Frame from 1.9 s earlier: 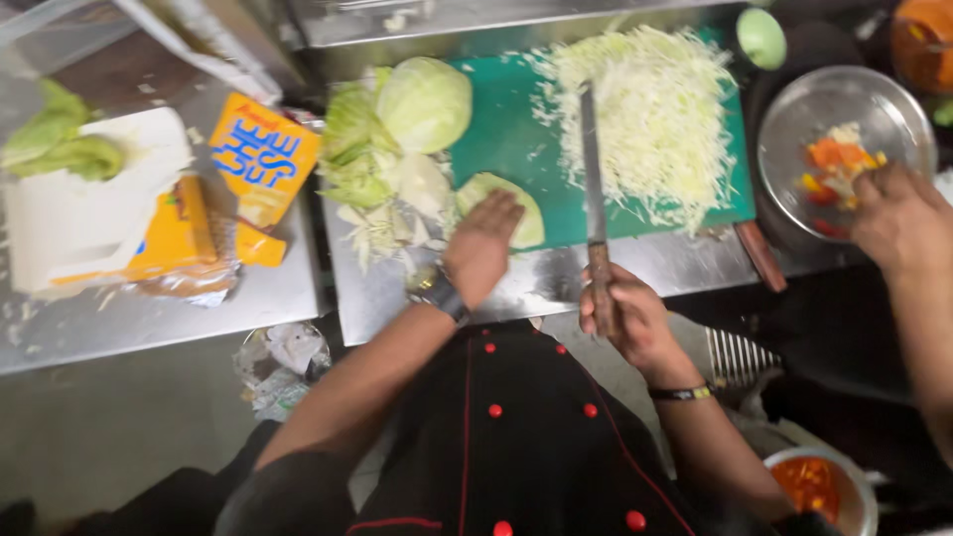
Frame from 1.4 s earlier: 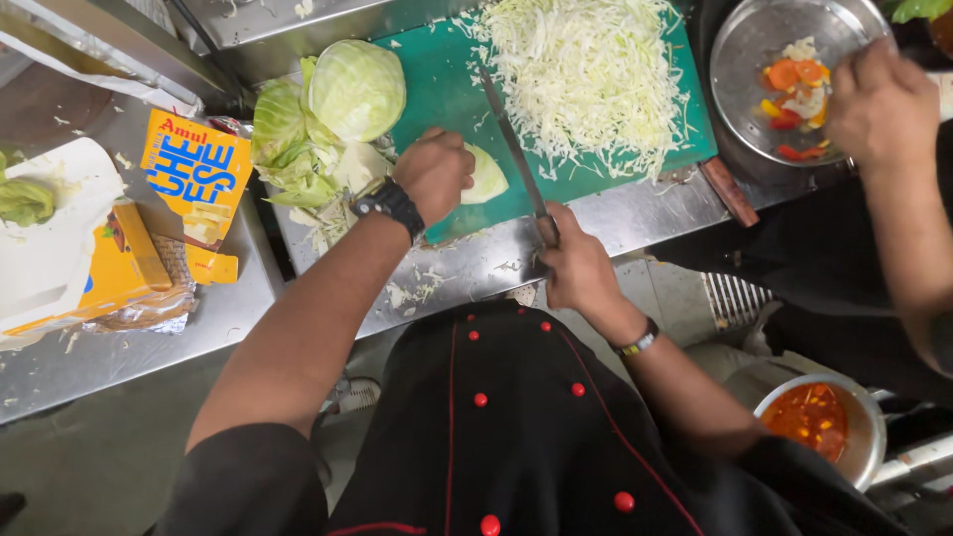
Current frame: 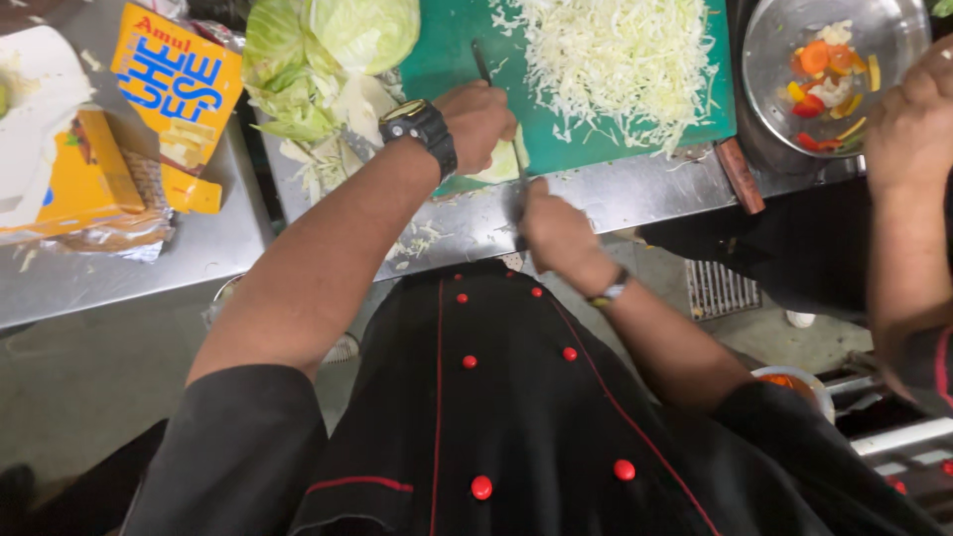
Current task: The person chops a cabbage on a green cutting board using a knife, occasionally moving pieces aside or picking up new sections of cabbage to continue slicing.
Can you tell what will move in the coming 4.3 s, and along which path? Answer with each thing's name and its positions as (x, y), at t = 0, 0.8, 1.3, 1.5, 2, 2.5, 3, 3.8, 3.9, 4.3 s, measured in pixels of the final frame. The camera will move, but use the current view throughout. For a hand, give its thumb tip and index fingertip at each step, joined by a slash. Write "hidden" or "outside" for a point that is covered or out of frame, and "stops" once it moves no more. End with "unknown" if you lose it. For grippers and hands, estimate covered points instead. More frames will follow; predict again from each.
long knife with wooden handle: (505, 134) (502, 137) (516, 153) (515, 147) (499, 132) (498, 129) (493, 125) (498, 143) (493, 134) (503, 152)
left hand: (484, 157)/(505, 137) (484, 155)/(502, 138) (483, 159)/(499, 141) (483, 162)/(501, 141) (489, 162)/(500, 141) (490, 160)/(500, 139) (468, 162)/(489, 133) stops
right hand: (536, 235)/(542, 197) (535, 229)/(538, 211) (567, 278)/(541, 231) (564, 262)/(548, 237) (522, 235)/(523, 194) (513, 220)/(522, 198) (530, 245)/(529, 196) (523, 223)/(527, 212) (519, 244)/(518, 227) (555, 273)/(535, 228)

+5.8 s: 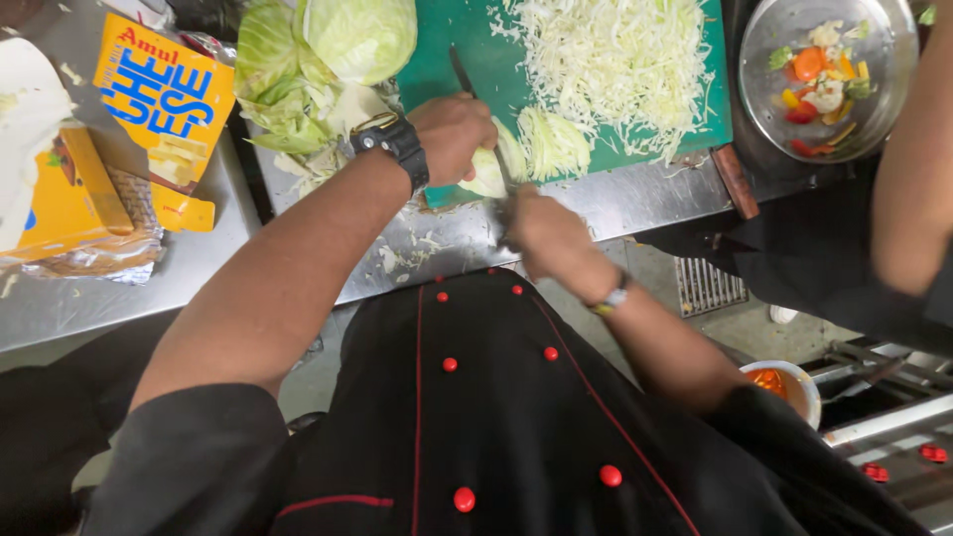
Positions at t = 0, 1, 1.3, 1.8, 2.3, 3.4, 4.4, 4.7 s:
long knife with wooden handle: (493, 146) (494, 155) (486, 144) (498, 135) (517, 173) (490, 144) (491, 153) (523, 131)
left hand: (465, 173)/(485, 148) (468, 169)/(484, 142) (468, 169)/(481, 142) (479, 166)/(482, 139) (478, 169)/(485, 152) (478, 170)/(482, 153) (485, 170)/(480, 156) (492, 171)/(483, 149)
right hand: (532, 254)/(509, 225) (534, 249)/(508, 225) (514, 232)/(510, 210) (530, 229)/(536, 198) (579, 272)/(555, 246) (536, 253)/(518, 221) (531, 237)/(516, 223) (539, 224)/(555, 206)

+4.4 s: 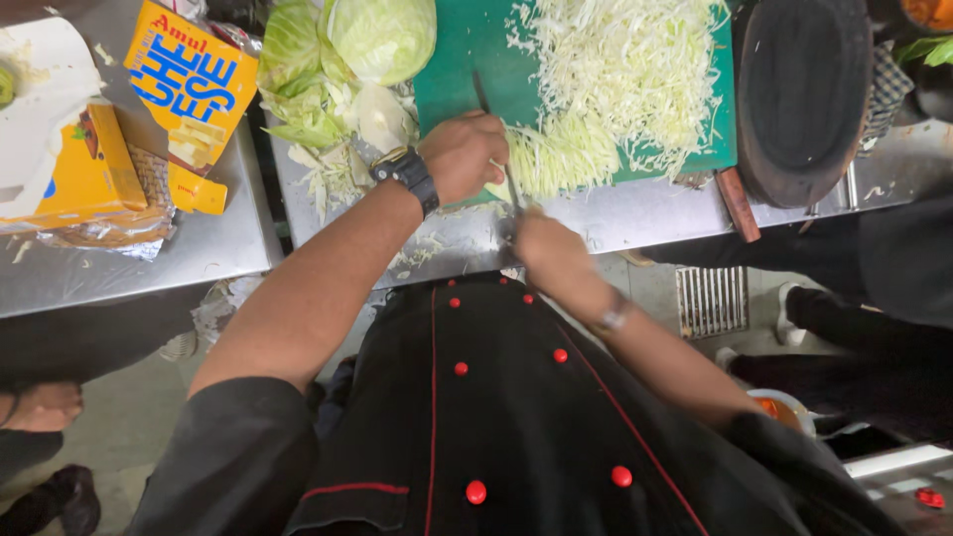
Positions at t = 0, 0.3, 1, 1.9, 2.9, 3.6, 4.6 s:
long knife with wooden handle: (505, 167) (537, 148) (517, 183) (510, 182) (513, 187) (485, 155) (492, 168)
left hand: (498, 182)/(494, 168) (504, 183)/(498, 161) (486, 180)/(492, 161) (485, 179)/(484, 170) (485, 171)/(484, 170) (487, 166)/(485, 169) (484, 180)/(484, 178)
right hand: (536, 251)/(522, 236) (544, 239)/(561, 224) (567, 301)/(556, 252) (565, 303)/(545, 252) (563, 303)/(546, 248) (515, 229)/(516, 220) (534, 266)/(531, 233)

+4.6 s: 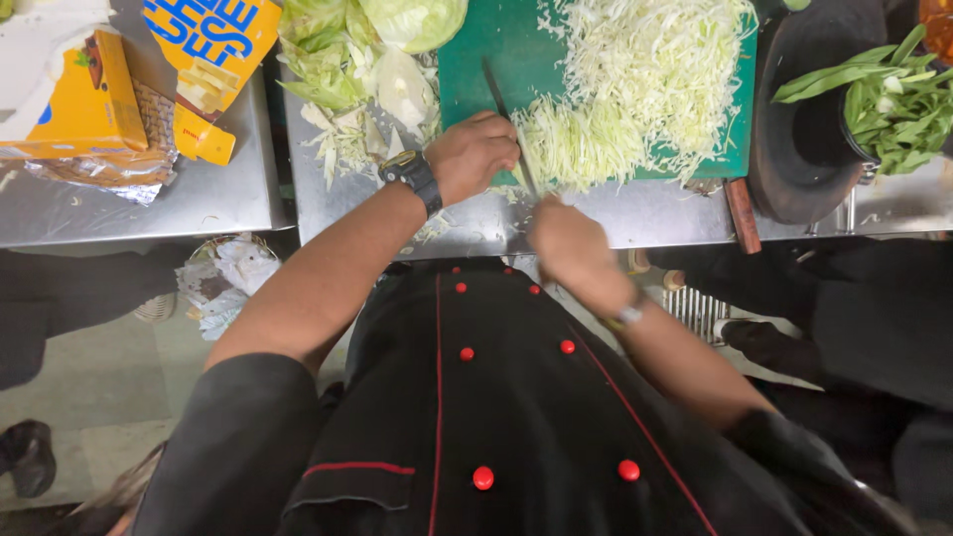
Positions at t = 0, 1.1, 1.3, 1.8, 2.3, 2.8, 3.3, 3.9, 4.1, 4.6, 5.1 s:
long knife with wooden handle: (518, 153) (577, 153) (575, 123) (579, 114) (607, 114) (572, 145) (574, 109) (708, 99) (703, 43) (842, 42) (609, 129)
pale green cabbage wedge: (512, 161) (566, 172) (577, 164) (581, 164) (612, 155) hidden hidden hidden hidden hidden hidden
white cabbage core chunk: (405, 88) (405, 88) (405, 88) (405, 88) (405, 88) (405, 88) (405, 88) (405, 88) (405, 88) (405, 88) (442, 106)
bunch of shredded cabbage: (582, 141) (582, 141) (582, 141) (582, 141) (582, 141) (582, 141) (582, 141) (622, 169) (617, 149) (704, 58) (704, 58)
left hand: (511, 164)/(511, 161) (563, 167)/(564, 164) (571, 170)/(563, 164) (588, 168)/(580, 162) (608, 158)/(603, 156) (557, 151)/(565, 148) (508, 122)/(519, 97) (592, 213)/(628, 135) (600, 189)/(646, 128) (544, 1)/outside (451, 125)/(411, 73)
right hand: (548, 258)/(549, 224) (580, 230)/(587, 218) (574, 228)/(577, 214) (598, 230)/(597, 222) (639, 231)/(632, 217) (606, 240)/(601, 220) (587, 231)/(578, 217) (635, 221)/(645, 203) (631, 179)/(623, 167) (738, 188)/(742, 158) (631, 258)/(620, 233)

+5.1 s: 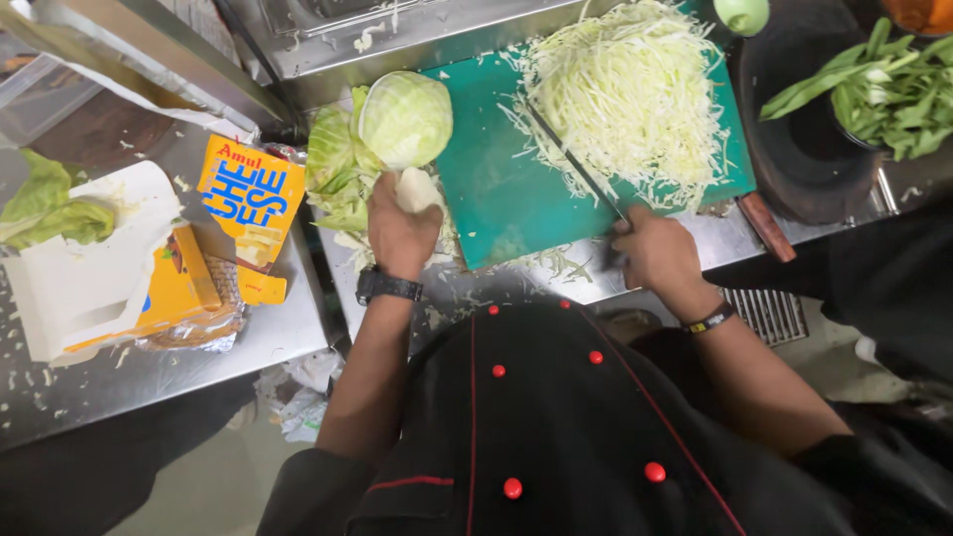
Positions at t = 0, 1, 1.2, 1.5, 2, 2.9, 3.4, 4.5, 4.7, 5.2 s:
long knife with wooden handle: (578, 167) (582, 162) (588, 154) (554, 178) (432, 213) (483, 244) (530, 217) (538, 174) (541, 196) (538, 189)
white cabbage core chunk: (418, 191) (552, 185) (537, 197) (477, 202) (436, 241) (364, 265) (443, 221) (521, 183) stops
left hand: (434, 202)/(392, 171) (548, 210)/(552, 163) (550, 214)/(524, 157) (480, 201)/(476, 185) (452, 256)/(440, 225) (371, 272)/(351, 259) (440, 218)/(439, 207) (516, 194)/(524, 168) stops
right hand: (633, 276)/(616, 255) (597, 281)/(588, 261) (607, 244)/(599, 228) (592, 234)/(600, 216) (523, 280)/(508, 263) (556, 298)/(544, 295) (559, 292)/(549, 284) (578, 286)/(571, 267) (567, 262)/(575, 242) (558, 250)/(564, 242)

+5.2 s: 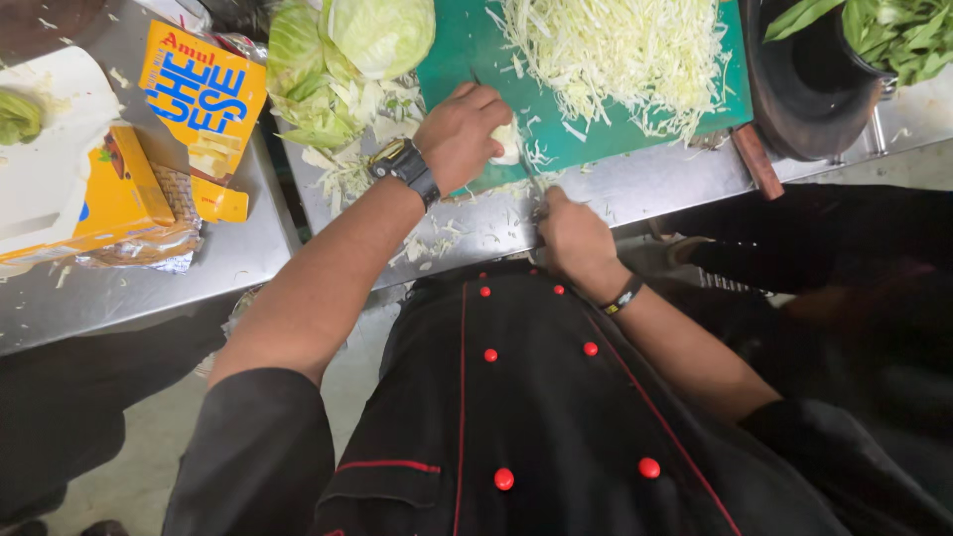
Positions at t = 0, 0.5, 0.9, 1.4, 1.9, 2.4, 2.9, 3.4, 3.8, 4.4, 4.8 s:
long knife with wooden handle: (520, 152) (514, 130) (520, 156) (516, 140) (519, 156) (524, 128) (525, 149) (524, 134) (537, 121) (555, 112) outside
white cabbage core chunk: (503, 143) (503, 148) (504, 145) (505, 143) (507, 143) (510, 140) (508, 148) (511, 149) (530, 136) (549, 130) (535, 128)
left hand: (496, 153)/(505, 125) (492, 152)/(504, 127) (496, 150)/(505, 127) (499, 148)/(506, 127) (500, 147)/(508, 123) (503, 140)/(518, 119) (500, 156)/(508, 136) (502, 152)/(506, 135) (522, 137)/(532, 120) (538, 123)/(550, 117) (537, 118)/(539, 111)
right hand: (540, 219)/(546, 210) (551, 238)/(548, 226) (542, 221)/(550, 211) (546, 244)/(545, 231) (546, 233)/(550, 222) (555, 242)/(555, 220) (561, 246)/(550, 216) (558, 249)/(552, 228) (547, 195)/(562, 184) (571, 222)/(576, 183) (696, 144)/(706, 113)

